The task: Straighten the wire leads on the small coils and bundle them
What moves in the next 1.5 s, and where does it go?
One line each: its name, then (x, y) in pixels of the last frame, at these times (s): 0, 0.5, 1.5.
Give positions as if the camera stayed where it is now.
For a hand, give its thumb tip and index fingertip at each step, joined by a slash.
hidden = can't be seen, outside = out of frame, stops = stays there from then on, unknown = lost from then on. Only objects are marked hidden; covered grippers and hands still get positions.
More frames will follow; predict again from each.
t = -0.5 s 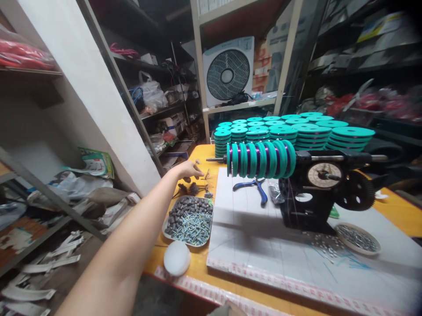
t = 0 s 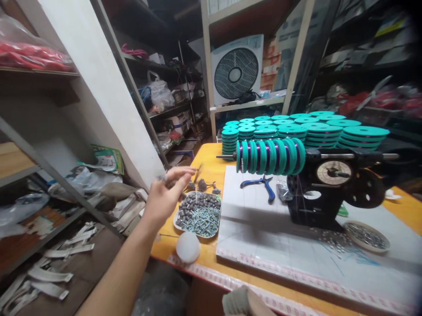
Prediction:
thin metal needle tool: (197, 174) (162, 239) (162, 239)
left hand: (193, 174)/(195, 176) (206, 290)/(206, 304) (205, 306)/outside

